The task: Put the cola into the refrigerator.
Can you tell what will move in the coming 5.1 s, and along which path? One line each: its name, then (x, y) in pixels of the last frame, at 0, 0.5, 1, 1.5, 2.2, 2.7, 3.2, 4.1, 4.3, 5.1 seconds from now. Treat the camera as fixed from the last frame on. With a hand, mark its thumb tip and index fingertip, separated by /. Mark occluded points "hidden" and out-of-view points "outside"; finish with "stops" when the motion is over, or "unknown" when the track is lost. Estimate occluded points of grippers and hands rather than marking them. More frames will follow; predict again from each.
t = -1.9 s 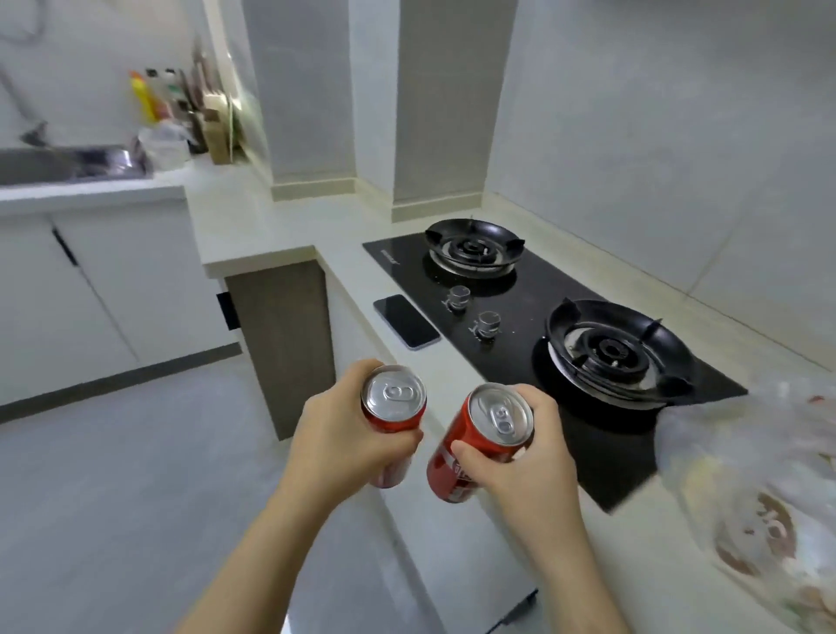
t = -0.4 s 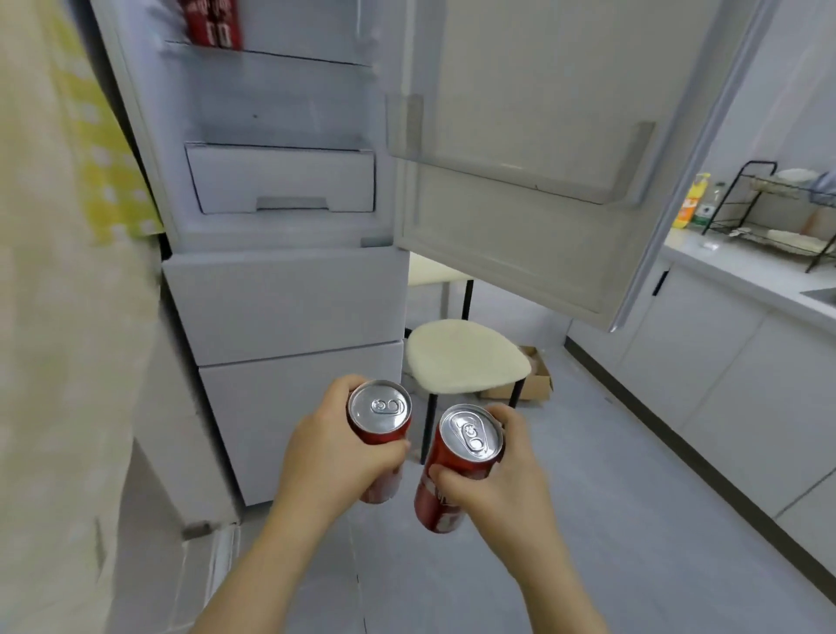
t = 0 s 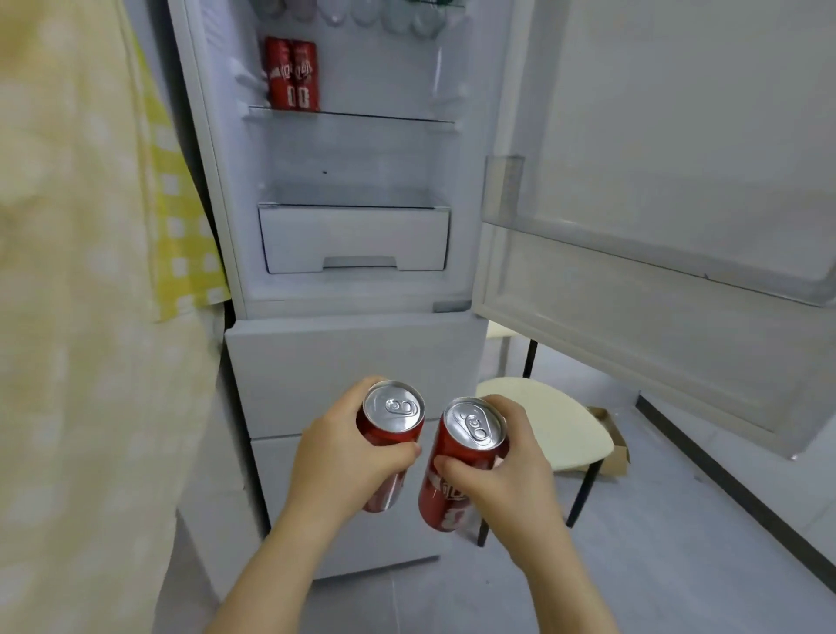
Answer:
red cola can: (388, 442) (375, 297) (356, 190) (312, 93) (312, 62) (320, 68) (321, 67) (326, 78) stops
red cola can: (458, 464) (422, 295) (394, 201) (353, 107) (349, 68) (354, 73) stops
left hand: (417, 451)/(405, 397) (394, 288)/(369, 251) (372, 164)/(343, 141) (324, 50)/(309, 36) (321, 17)/(306, 10) (333, 31)/(316, 22) (332, 67)/(309, 42) (333, 79)/(320, 68) (334, 80)/(315, 62) (324, 105)/(338, 91)
right hand: (439, 467)/(467, 411) (404, 290)/(431, 252) (377, 173)/(396, 142) (334, 58)/(353, 44) (325, 23)/(343, 13) (333, 33)/(353, 25) (338, 64)/(357, 52) (336, 80)/(355, 71) (335, 82)/(355, 71) (346, 107)/(345, 95)

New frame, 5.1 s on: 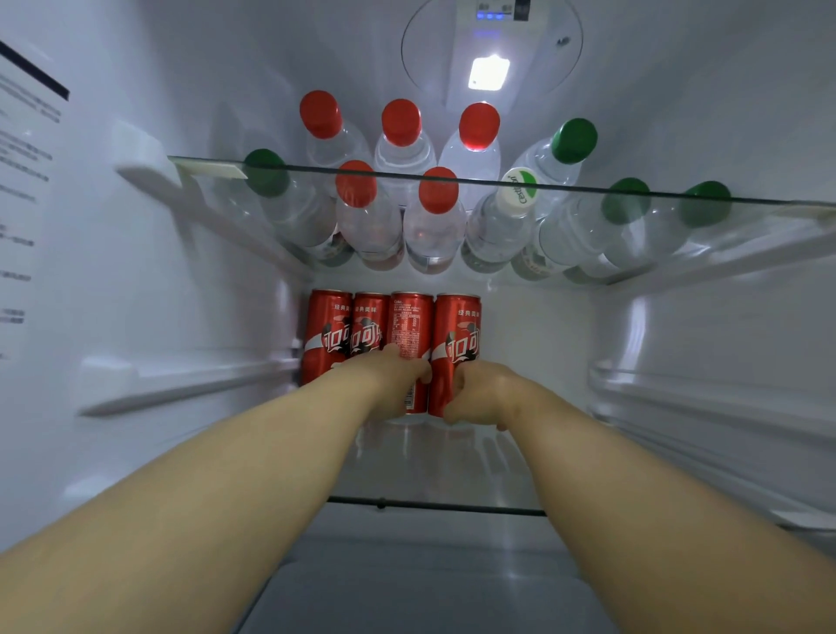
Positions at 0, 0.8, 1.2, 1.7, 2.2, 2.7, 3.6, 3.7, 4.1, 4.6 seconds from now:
left hand: (399, 401)/(428, 372) (382, 412)/(420, 375) (391, 391)/(410, 369) (389, 379)/(390, 367) (436, 438)/(428, 398) outside unknown
right hand: (447, 413)/(444, 382) (432, 422)/(436, 390) (440, 417)/(440, 394) (447, 397)/(454, 389) (494, 434)/(496, 400) outside unknown

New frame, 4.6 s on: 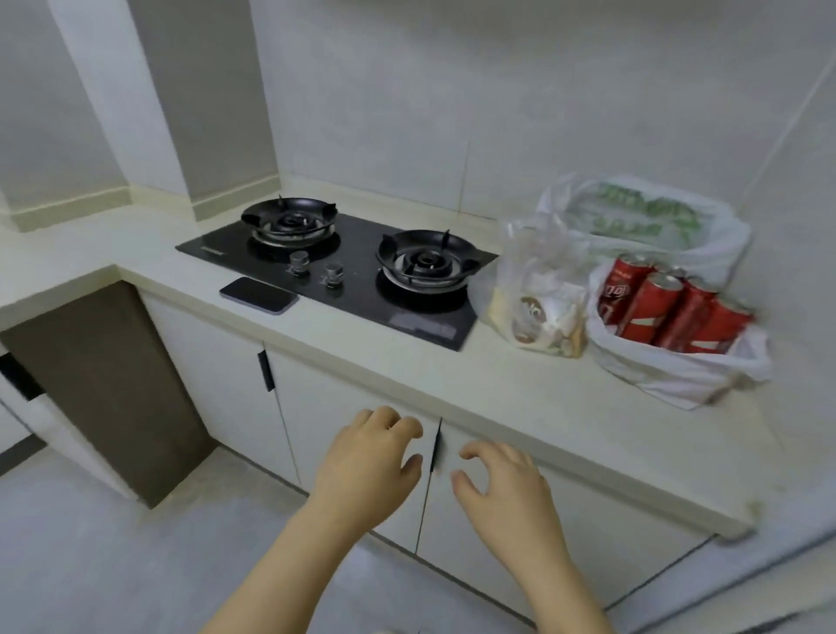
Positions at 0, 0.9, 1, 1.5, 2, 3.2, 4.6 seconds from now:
red cola can: (648, 310) (648, 310) (648, 310) (648, 310) (655, 312) (631, 312) (593, 256)
red cola can: (715, 331) (715, 331) (715, 331) (715, 331) (722, 328) (692, 329) (655, 276)
left hand: (429, 435)/(431, 405) (590, 314)/(598, 308) (610, 307)/(617, 299) (663, 306)/(673, 284) (674, 309)/(673, 290) (653, 312)/(647, 265) (607, 269)/(602, 222)
right hand: (456, 458)/(455, 436) (610, 333)/(614, 327) (632, 325)/(632, 318) (703, 311)/(705, 306) (693, 336)/(724, 310) (679, 312)/(714, 283) (618, 276)/(663, 247)

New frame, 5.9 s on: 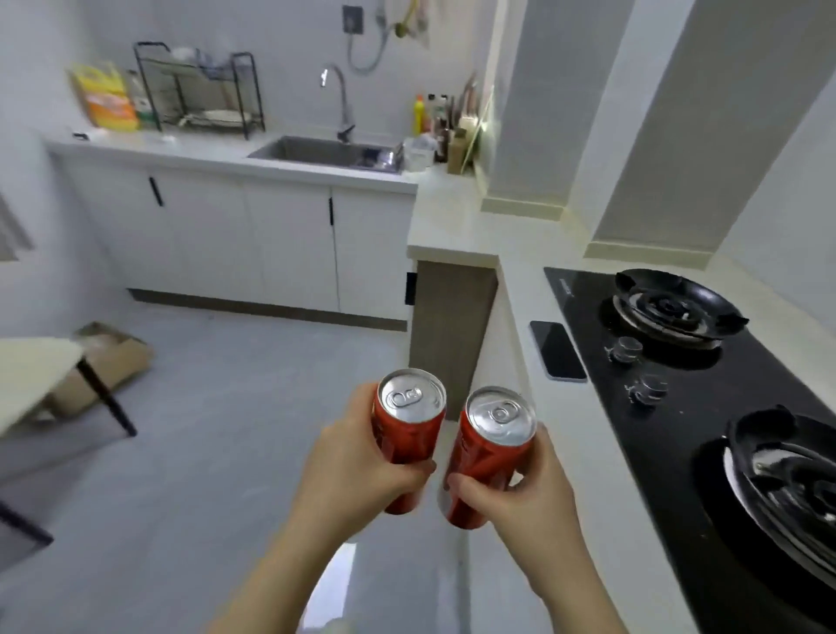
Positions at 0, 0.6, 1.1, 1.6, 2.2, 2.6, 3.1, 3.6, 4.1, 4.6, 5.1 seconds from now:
red cola can: (406, 438) outside hidden hidden hidden hidden hidden hidden hidden hidden hidden
red cola can: (486, 455) outside outside hidden hidden hidden hidden hidden hidden hidden hidden
left hand: (432, 469)/(410, 408) outside outside unknown
right hand: (448, 491)/(481, 429) outside outside unknown

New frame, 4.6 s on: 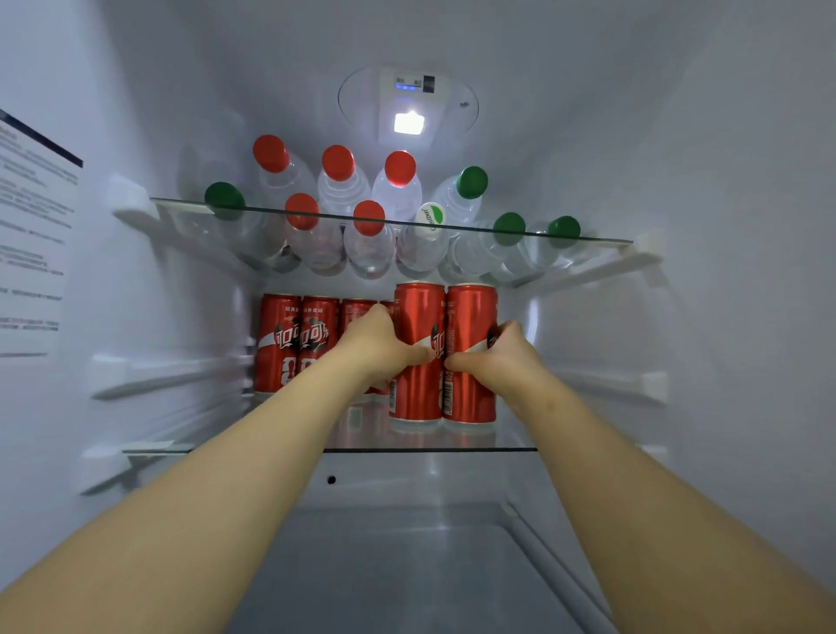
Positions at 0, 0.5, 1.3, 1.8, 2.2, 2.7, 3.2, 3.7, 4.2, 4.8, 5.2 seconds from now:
left hand: (440, 349)/(409, 326) (448, 357)/(420, 337) (441, 357)/(432, 336) (424, 393)/(446, 363) (430, 394)/(445, 355) (424, 387)/(436, 362) (410, 373)/(411, 375) (417, 364)/(411, 351) (409, 474)/(400, 445) outside outside
right hand: (439, 361)/(475, 337) (437, 361)/(460, 345) (460, 351)/(475, 340) (462, 386)/(464, 378) (463, 391)/(457, 364) (456, 391)/(453, 372) (448, 379)/(451, 369) (443, 383)/(442, 373) (452, 464)/(444, 431) outside outside

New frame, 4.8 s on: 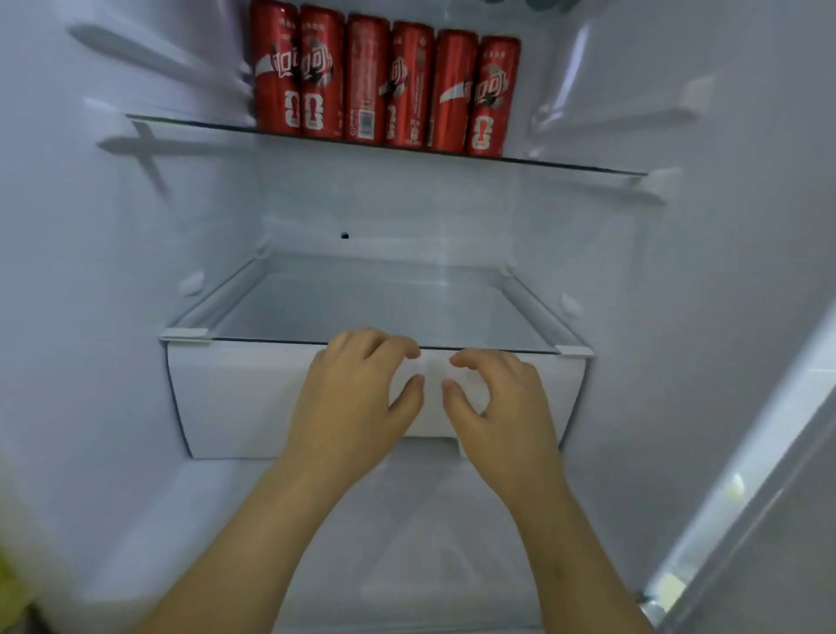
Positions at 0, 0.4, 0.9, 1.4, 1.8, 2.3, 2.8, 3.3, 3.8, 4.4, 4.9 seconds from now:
left hand: (418, 376)/(410, 368) (486, 523)/(483, 504) unknown
right hand: (441, 376)/(442, 356) (520, 542)/(528, 513) unknown

